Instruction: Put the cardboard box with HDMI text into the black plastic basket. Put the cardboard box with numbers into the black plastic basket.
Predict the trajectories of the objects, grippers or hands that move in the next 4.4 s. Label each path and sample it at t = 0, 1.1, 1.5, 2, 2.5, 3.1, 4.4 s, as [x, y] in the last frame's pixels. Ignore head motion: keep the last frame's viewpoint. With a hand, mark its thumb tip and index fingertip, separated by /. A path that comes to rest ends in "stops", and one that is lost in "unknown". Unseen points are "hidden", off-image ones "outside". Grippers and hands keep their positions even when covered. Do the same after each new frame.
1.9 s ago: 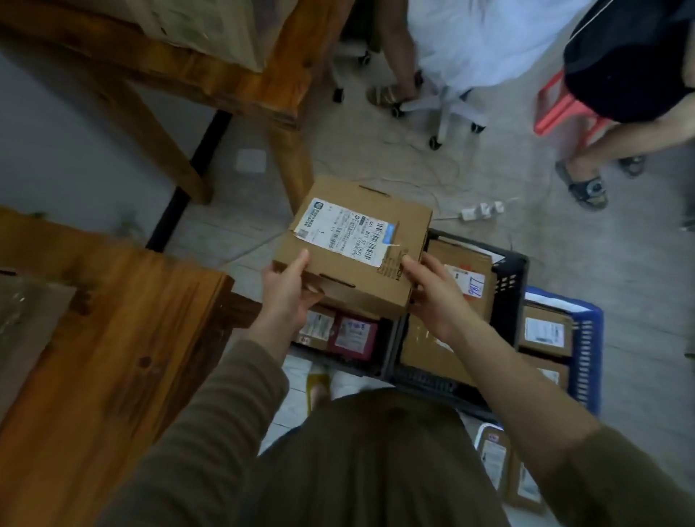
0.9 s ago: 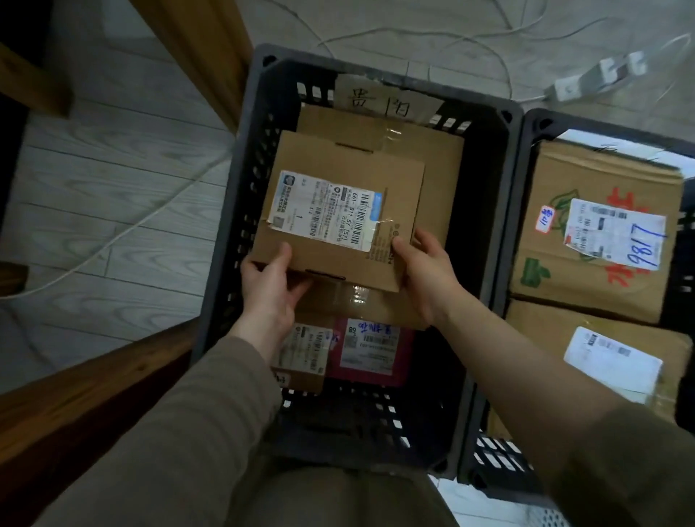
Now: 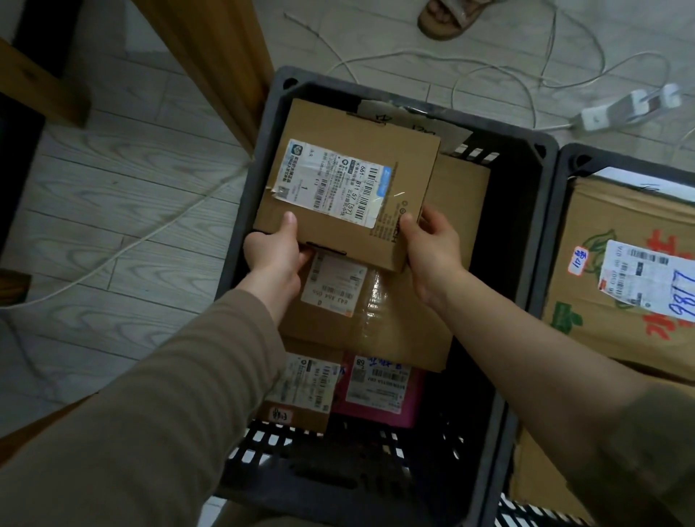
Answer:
left hand: [294, 215]/[290, 220] [301, 253]/[310, 238] [364, 326]/[347, 290] unknown
right hand: [404, 215]/[409, 204] [418, 241]/[399, 224] [522, 314]/[512, 243] unknown

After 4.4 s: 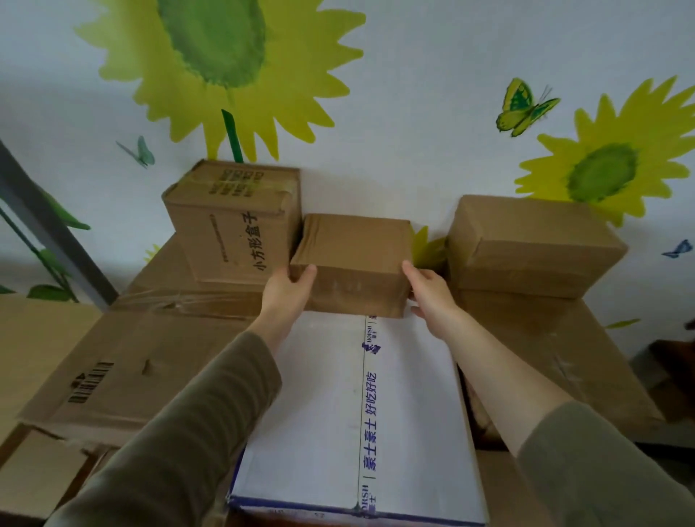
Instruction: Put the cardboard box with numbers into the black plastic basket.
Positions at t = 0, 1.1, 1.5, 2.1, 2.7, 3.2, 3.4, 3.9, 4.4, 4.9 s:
small creased cardboard box with blue-lettered sticker: [353, 264] [356, 320] [371, 303] [355, 328] [346, 367] outside outside hidden hidden hidden
left hand: [312, 264]/[304, 270] [303, 310]/[284, 303] [269, 314]/[285, 298] [271, 296]/[277, 306] [261, 321]/[260, 319] [301, 473]/[301, 475] outside unknown
right hand: [405, 257]/[401, 272] [427, 311]/[411, 319] [454, 290]/[435, 290] [433, 314]/[426, 299] [425, 339]/[414, 322] outside outside unknown

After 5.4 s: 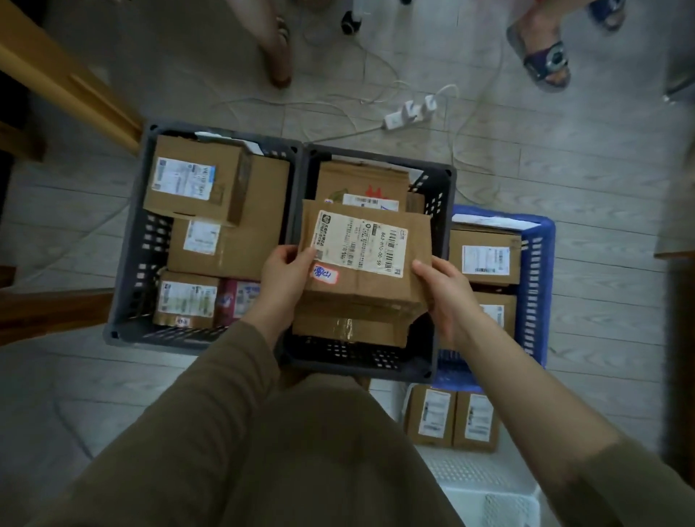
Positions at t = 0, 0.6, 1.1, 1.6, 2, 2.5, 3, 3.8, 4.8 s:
small creased cardboard box with blue-lettered sticker: [364, 256] [359, 193] [358, 181] [355, 181] [357, 181] [355, 184] [318, 197] hidden hidden
left hand: [313, 247]/[305, 245] [316, 194]/[313, 189] [319, 181]/[320, 177] [331, 202]/[321, 173] [326, 214]/[327, 185] [326, 212]/[316, 187] [152, 280]/[122, 259] unknown
right hand: [414, 263]/[413, 258] [395, 204]/[401, 198] [394, 191]/[399, 185] [379, 209]/[384, 186] [376, 210]/[380, 190] [378, 205]/[382, 186] [241, 218]/[259, 193] unknown

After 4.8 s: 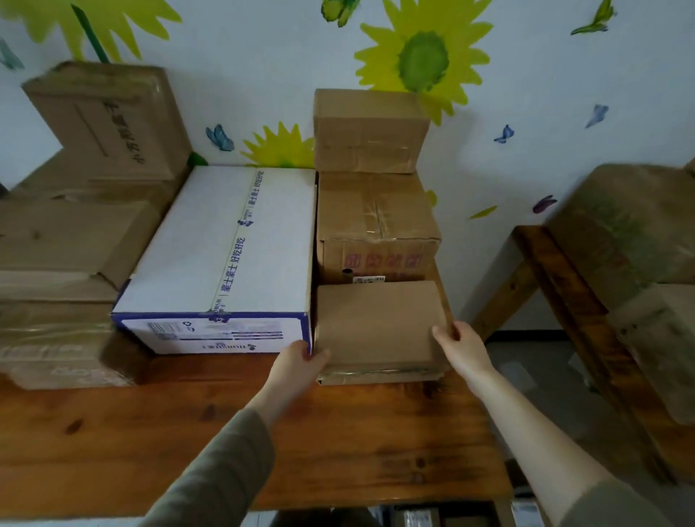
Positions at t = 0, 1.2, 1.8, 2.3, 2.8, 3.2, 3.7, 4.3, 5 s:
flat cardboard box with round stamp and black-lettered sticker: [380, 330] [351, 190] [322, 190] [333, 198] [357, 254] [413, 397] outside outside outside
left hand: [328, 348]/[318, 353] [254, 214]/[237, 173] [184, 194]/[202, 200] [201, 199]/[220, 198] [241, 239]/[252, 240] [322, 308]/[340, 317] outside outside outside
right hand: [433, 323]/[448, 319] [458, 185]/[433, 188] [429, 188]/[414, 176] [439, 202]/[426, 192] [460, 269]/[447, 255] [530, 473]/[514, 447] outside unknown

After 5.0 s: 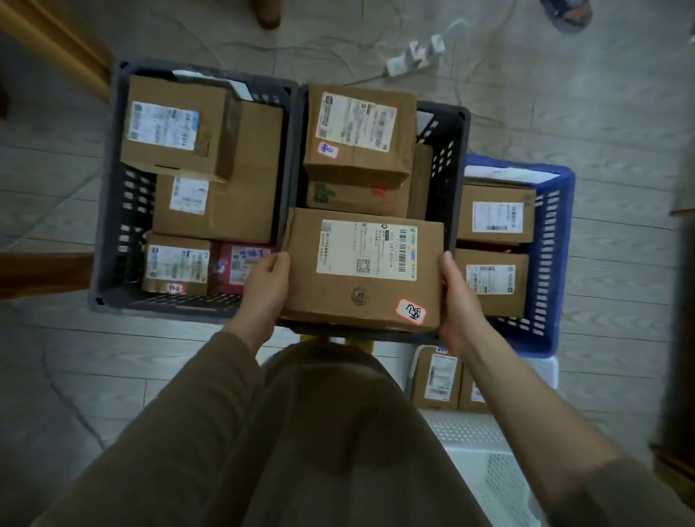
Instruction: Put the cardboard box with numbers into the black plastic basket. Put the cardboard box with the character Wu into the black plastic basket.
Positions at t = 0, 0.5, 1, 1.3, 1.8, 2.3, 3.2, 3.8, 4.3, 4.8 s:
flat cardboard box with round stamp and black-lettered sticker: [364, 269] [362, 224] [358, 207] [359, 209] [358, 211] [359, 211] [341, 217] stops
left hand: [281, 247]/[293, 251] [301, 211]/[298, 208] [298, 195]/[296, 195] [310, 199]/[290, 192] [313, 218]/[291, 196] [314, 216]/[289, 201] [211, 228]/[172, 219] unknown
right hand: [440, 256]/[415, 264] [404, 224]/[404, 224] [402, 204]/[402, 205] [404, 204]/[414, 206] [403, 211]/[405, 208] [408, 212]/[406, 210] [335, 177]/[360, 161] unknown

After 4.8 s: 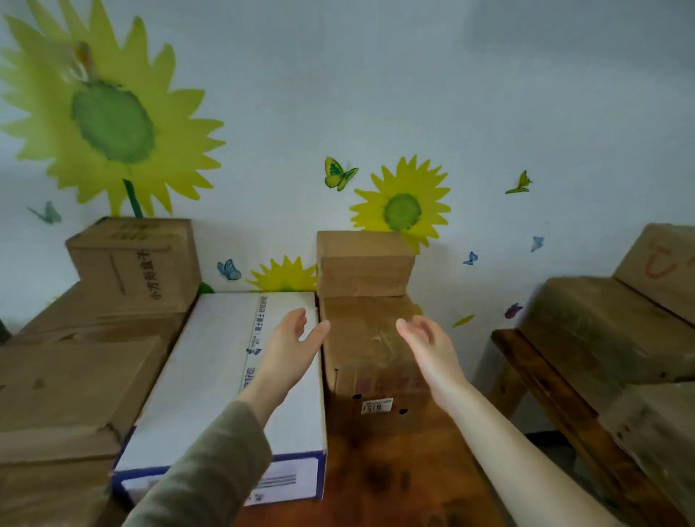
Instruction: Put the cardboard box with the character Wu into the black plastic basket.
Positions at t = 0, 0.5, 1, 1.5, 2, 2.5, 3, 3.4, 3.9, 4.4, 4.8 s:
oblong cardboard box with white-blue label and red-edged sticker: [364, 262] [364, 259] [369, 259] [371, 274] [363, 282] [344, 298] [359, 377] outside outside outside outside
left hand: [327, 318]/[301, 302] [328, 240]/[305, 246] [334, 267]/[323, 261] [343, 272]/[333, 258] [293, 249]/[309, 255] [277, 273]/[281, 283] [261, 348]/[262, 354] [368, 451]/[368, 455] outside outside outside
right hand: [400, 319]/[414, 310] [394, 240]/[408, 238] [401, 260]/[414, 249] [430, 269]/[416, 269] [414, 263]/[404, 266] [402, 277]/[390, 275] [434, 359]/[419, 353] outside outside outside outside

